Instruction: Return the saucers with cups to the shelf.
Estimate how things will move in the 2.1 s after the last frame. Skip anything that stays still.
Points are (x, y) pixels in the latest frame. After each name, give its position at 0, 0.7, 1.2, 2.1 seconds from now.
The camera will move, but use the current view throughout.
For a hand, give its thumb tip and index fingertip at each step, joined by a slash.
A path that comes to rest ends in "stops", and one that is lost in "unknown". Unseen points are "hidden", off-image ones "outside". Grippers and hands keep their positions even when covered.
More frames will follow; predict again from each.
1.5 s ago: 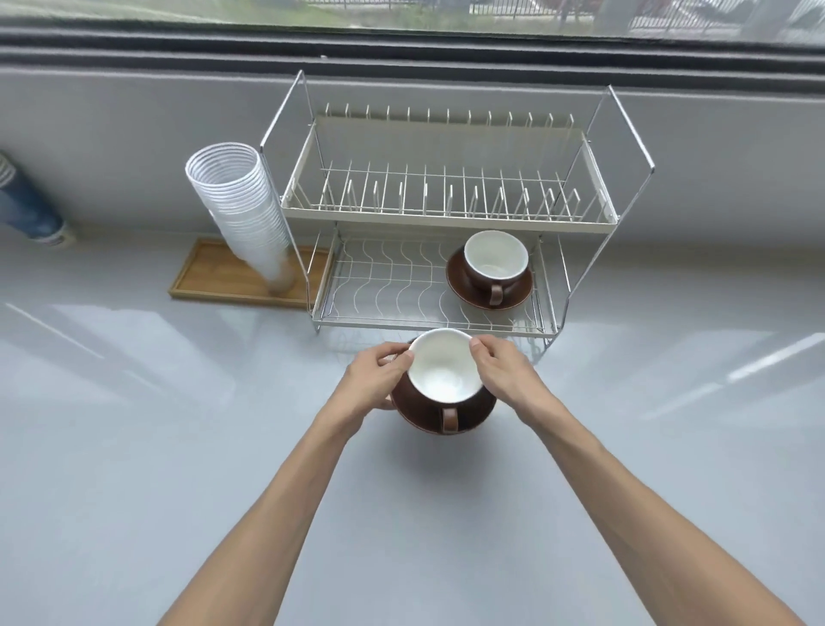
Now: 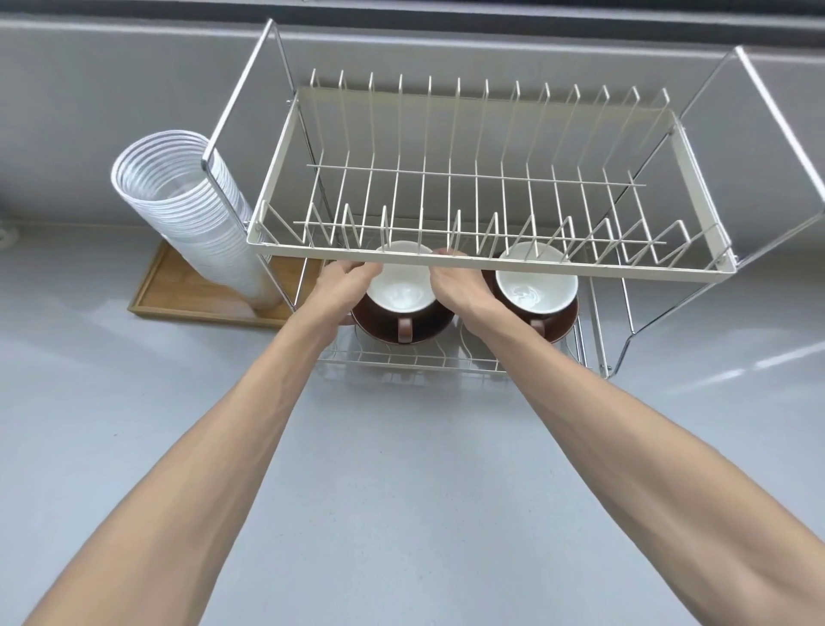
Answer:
left hand: (377, 264)/(370, 270) (394, 342)/(385, 333) (488, 354)/(472, 319) (507, 282)/(483, 271)
right hand: (433, 259)/(419, 268) (451, 338)/(449, 328) (527, 346)/(538, 311) (578, 278)/(568, 284)

